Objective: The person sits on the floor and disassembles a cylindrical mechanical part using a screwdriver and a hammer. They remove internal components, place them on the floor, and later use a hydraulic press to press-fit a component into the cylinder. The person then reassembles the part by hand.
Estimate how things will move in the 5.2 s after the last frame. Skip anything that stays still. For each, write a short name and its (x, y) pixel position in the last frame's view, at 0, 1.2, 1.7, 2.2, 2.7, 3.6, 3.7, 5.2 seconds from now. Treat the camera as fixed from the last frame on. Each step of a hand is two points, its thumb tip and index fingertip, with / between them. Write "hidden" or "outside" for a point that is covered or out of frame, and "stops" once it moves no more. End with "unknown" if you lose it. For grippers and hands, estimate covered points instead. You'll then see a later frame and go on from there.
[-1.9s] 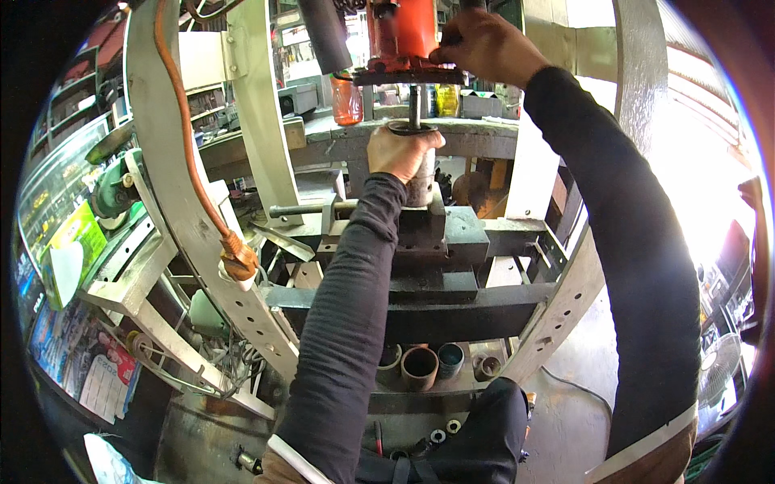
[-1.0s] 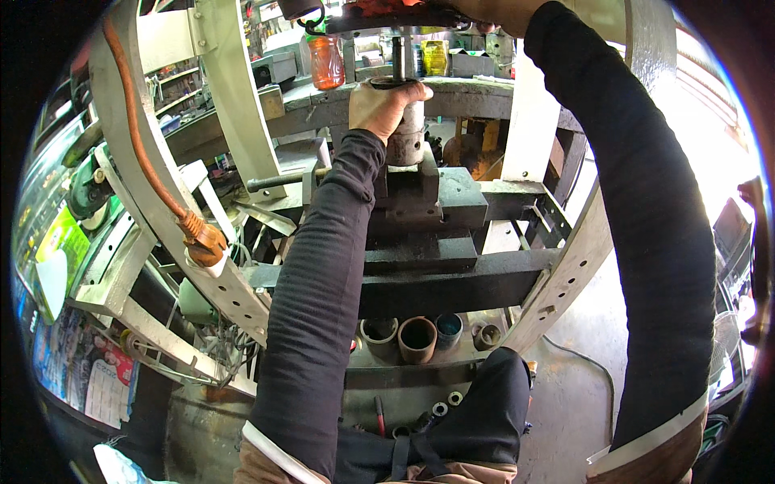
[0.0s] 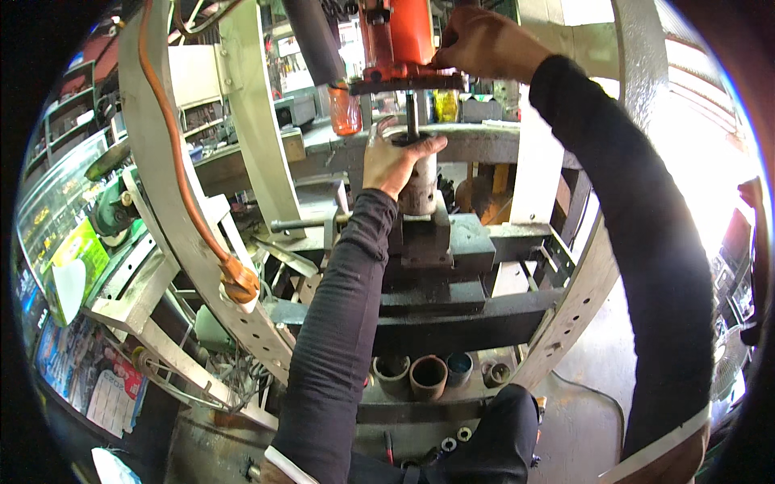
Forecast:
short steel push rod: (412, 116) (408, 119) (397, 124) (406, 121) (406, 121) (414, 112) (414, 114) hidden
left hand: (445, 142)/(426, 129) (423, 116)/(413, 122) (411, 117)/(403, 124) (437, 160)/(412, 135) (436, 159)/(413, 135) (423, 109)/(411, 122) (422, 109)/(410, 122) unknown
right hand: (451, 61)/(457, 54) outside (350, 9)/outside outside outside outside outside (589, 259)/(569, 229)

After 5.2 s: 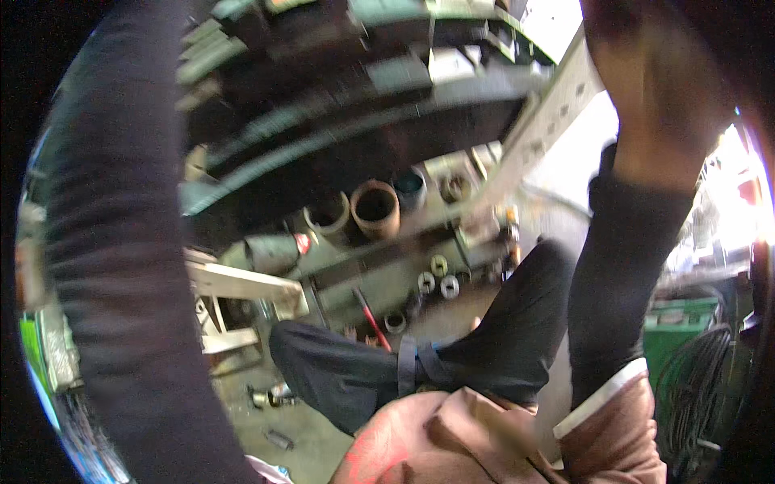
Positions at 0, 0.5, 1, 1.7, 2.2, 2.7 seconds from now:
long red jack handle: (372, 319) (372, 319) (432, 309) hidden hidden hidden
right hand: (677, 45)/outside (422, 370)/(416, 361) (378, 297)/(388, 281) unknown

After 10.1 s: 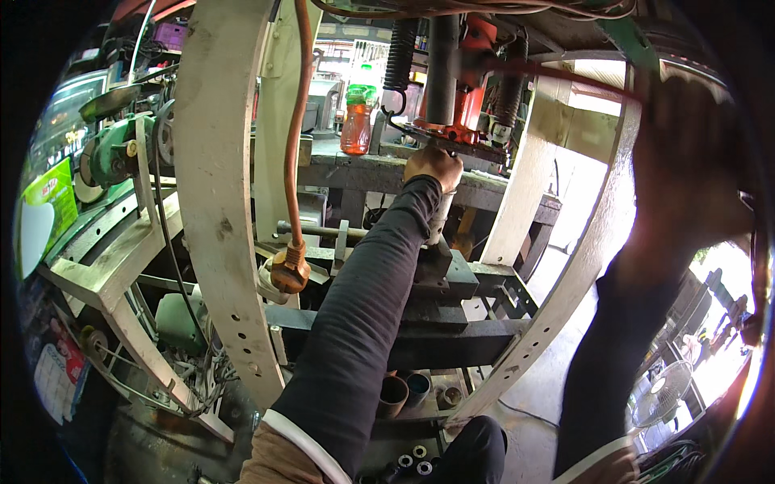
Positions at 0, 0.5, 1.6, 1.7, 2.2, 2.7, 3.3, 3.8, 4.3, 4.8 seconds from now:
long red jack handle: (575, 80) (555, 119) (564, 339) (562, 351) (386, 470) hidden hidden hidden hidden hidden

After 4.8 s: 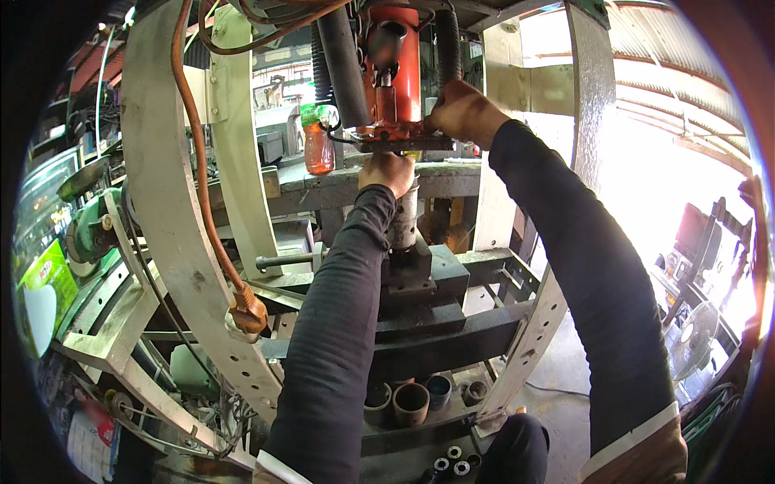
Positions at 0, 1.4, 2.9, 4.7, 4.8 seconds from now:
steel pipe sleeve with side holes: (404, 220) (361, 231) outside outside outside
silver cylindrical solenoid housing: hidden (313, 220) outside outside outside
cream-wrapped solenoid coil: hidden (405, 230) (505, 475) stops
left hand: (404, 157)/(391, 156) (295, 210)/(302, 198) outside/(418, 481) outside outside
right hand: (422, 125)/(431, 120) (412, 242)/(400, 218) (516, 469)/(513, 473) outside/(443, 483) outside/(441, 483)

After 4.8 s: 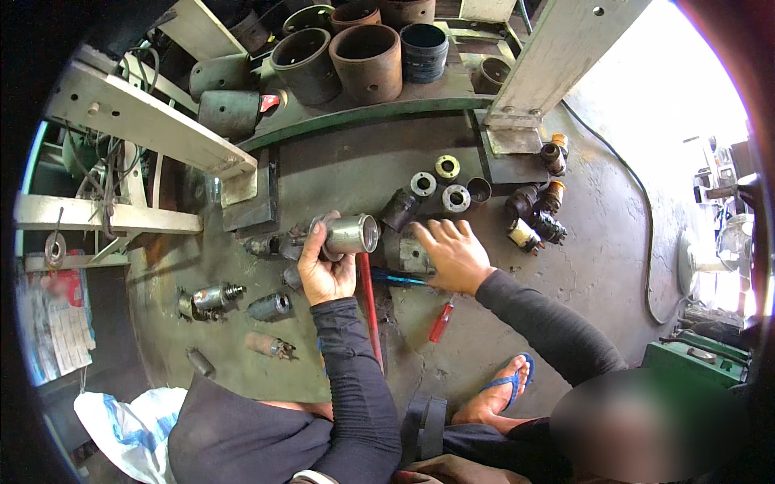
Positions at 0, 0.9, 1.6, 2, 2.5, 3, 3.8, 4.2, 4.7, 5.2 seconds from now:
steel pipe sleeve with side holes: (408, 252) (433, 242) (433, 242) (433, 242) hidden hidden hidden hidden hidden hidden
silver cylindrical solenoid housing: (349, 235) (379, 232) (359, 202) (339, 170) (463, 205) (472, 207) (459, 203) (450, 203) (447, 204) (442, 201)
blue-handled screwdriver: (398, 280) (398, 280) (406, 274) (436, 235) (559, 184) (543, 180) (526, 150) (510, 157) (515, 157) (517, 152)
steel spacer ring: (326, 236) (354, 210) (365, 228) stops
left hand: (314, 226)/(320, 216) (375, 210)/(370, 208) (337, 202)/(334, 182) (380, 176)/(342, 137) (496, 225)/(467, 175) (495, 224)/(472, 180) (477, 212)/(452, 172) (470, 216)/(445, 177) (466, 212)/(434, 176) (466, 213)/(438, 178)
right hand: (431, 271)/(420, 223) (395, 311)/(395, 290) (367, 288)/(368, 274) (435, 239)/(436, 192) (607, 211)/(640, 161) (574, 199)/(598, 158) (561, 159)/(539, 92) (536, 166)/(535, 104) (521, 140)/(534, 87) (518, 165)/(524, 80)

